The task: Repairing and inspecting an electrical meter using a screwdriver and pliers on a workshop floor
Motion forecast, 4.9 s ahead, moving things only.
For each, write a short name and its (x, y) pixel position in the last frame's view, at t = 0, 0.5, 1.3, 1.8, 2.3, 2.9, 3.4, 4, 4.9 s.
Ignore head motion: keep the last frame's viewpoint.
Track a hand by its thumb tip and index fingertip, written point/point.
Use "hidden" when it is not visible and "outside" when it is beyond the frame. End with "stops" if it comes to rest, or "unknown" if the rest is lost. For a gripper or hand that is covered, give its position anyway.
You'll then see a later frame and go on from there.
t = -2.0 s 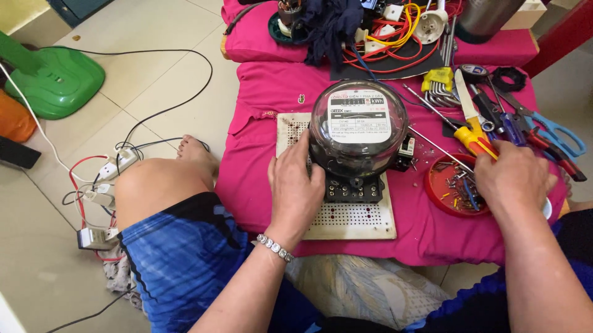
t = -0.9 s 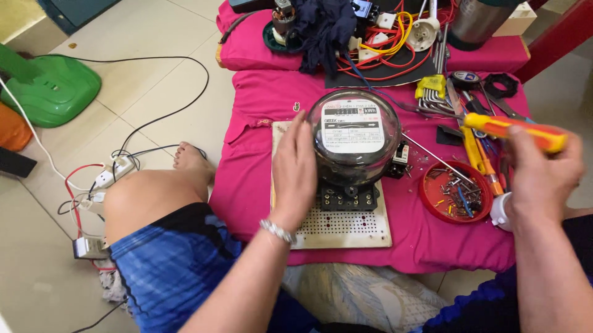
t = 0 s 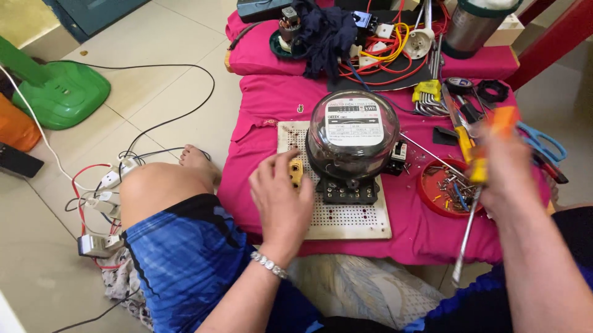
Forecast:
yellow and red screwdriver: (481, 168) (414, 147) (480, 173) (481, 184) (482, 121) (473, 130) (423, 134) (445, 128) (468, 137)
yellow socket block: (296, 171) (294, 177) (443, 164) (456, 153) (434, 123) stops
small black and white switch: (397, 156) (418, 146) (455, 128) (457, 127) hidden hidden hidden hidden hidden
left hand: (305, 181)/(296, 151) (301, 198)/(282, 156) (446, 191)/(423, 136) (468, 181)/(431, 146) (375, 198)/(383, 185) (326, 193)/(330, 179) (313, 190)/(318, 175) (311, 191)/(317, 176) (343, 197)/(340, 186)
right hand: (479, 129)/(485, 126) (398, 158)/(421, 146) (463, 136)/(460, 148) (462, 157)/(455, 155) (466, 129)/(487, 124) (458, 140)/(482, 134) (421, 148)/(436, 140) (443, 143)/(459, 129) (463, 112)/(461, 105)

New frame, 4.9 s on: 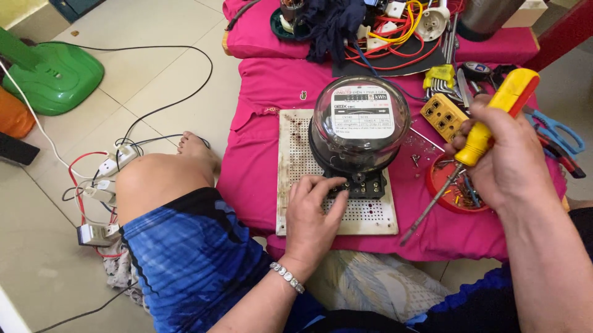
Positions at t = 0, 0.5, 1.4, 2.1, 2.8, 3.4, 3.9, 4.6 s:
yellow and red screwdriver: (482, 134) (461, 117) (473, 77) (421, 58) (395, 65) (388, 75) (401, 73) (384, 70)
left hand: (344, 195)/(341, 184) (364, 189)/(354, 177) (360, 190)/(351, 181) (358, 184)/(350, 182) stops
right hand: (477, 107)/(476, 98) (449, 116)/(458, 81) (453, 73)/(510, 15) (399, 78)/(421, 4) (378, 106)/(377, 59) (376, 122)/(366, 81) (365, 119)/(392, 74) (357, 118)/(387, 74)

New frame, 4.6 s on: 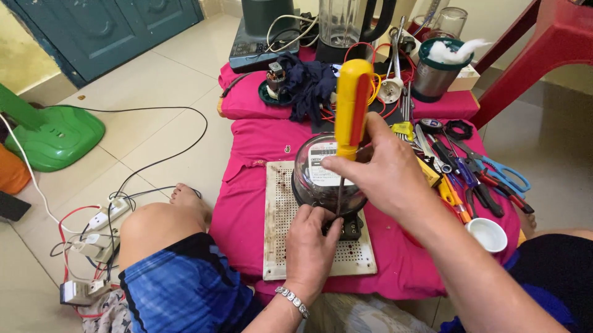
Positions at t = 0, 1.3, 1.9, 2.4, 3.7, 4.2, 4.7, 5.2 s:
yellow and red screwdriver: (348, 130) (357, 131) (330, 133) (315, 139) (294, 149) (325, 137) stops
right hand: (330, 166)/(351, 132) (353, 161)/(341, 130) (318, 166)/(331, 135) (305, 168)/(319, 143) (290, 181)/(300, 153) (309, 171)/(322, 148) (310, 170)/(318, 143) (314, 169)/(322, 144)

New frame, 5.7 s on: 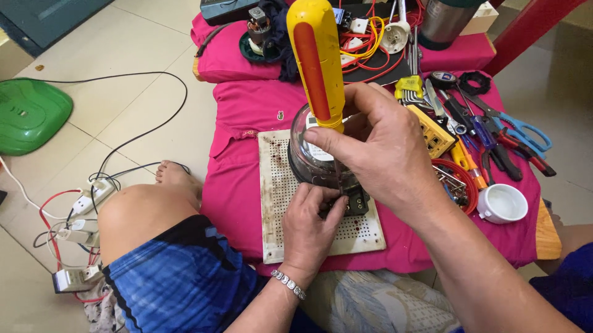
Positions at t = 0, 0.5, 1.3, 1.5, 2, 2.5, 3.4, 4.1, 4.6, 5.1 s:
yellow and red screwdriver: (325, 97) (325, 95) (324, 96) (324, 97) (311, 109) (312, 112) (343, 97) (337, 106) (363, 108) (360, 99)
right hand: (316, 139)/(324, 103) (315, 137)/(324, 104) (314, 137)/(323, 107) (315, 138)/(322, 108) (304, 149)/(311, 115) (305, 153)/(312, 118) (322, 132)/(340, 104) (331, 105)/(320, 40) (332, 101)/(353, 47) (325, 77)/(354, 59)

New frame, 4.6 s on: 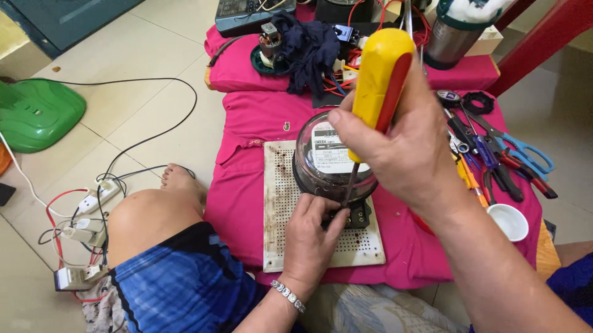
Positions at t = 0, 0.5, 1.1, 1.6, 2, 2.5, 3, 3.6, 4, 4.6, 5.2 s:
yellow and red screwdriver: (369, 125) (366, 116) (379, 114) (361, 127) (346, 112) (338, 130) (370, 120) (364, 121) (362, 120) (352, 122) (364, 118)
right hand: (338, 117)/(360, 67) (333, 95)/(361, 80) (337, 95)/(384, 72) (322, 122)/(365, 65) (329, 141)/(329, 106) (315, 152)/(336, 125) (340, 139)/(357, 111) (333, 139)/(350, 115) (333, 140)/(350, 113) (327, 143)/(342, 122) (335, 141)/(350, 112)

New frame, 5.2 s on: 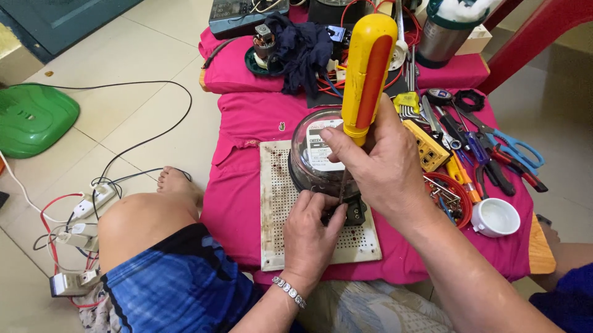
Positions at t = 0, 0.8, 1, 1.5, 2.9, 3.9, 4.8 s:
yellow and red screwdriver: (359, 113) (366, 115) (365, 114) (363, 115) (358, 117) (359, 115) (329, 123)
right hand: (331, 136)/(345, 107) (337, 136)/(351, 106) (335, 135)/(350, 108) (332, 136)/(347, 110) (330, 138)/(343, 110) (330, 136)/(343, 109) (330, 163)/(317, 130)

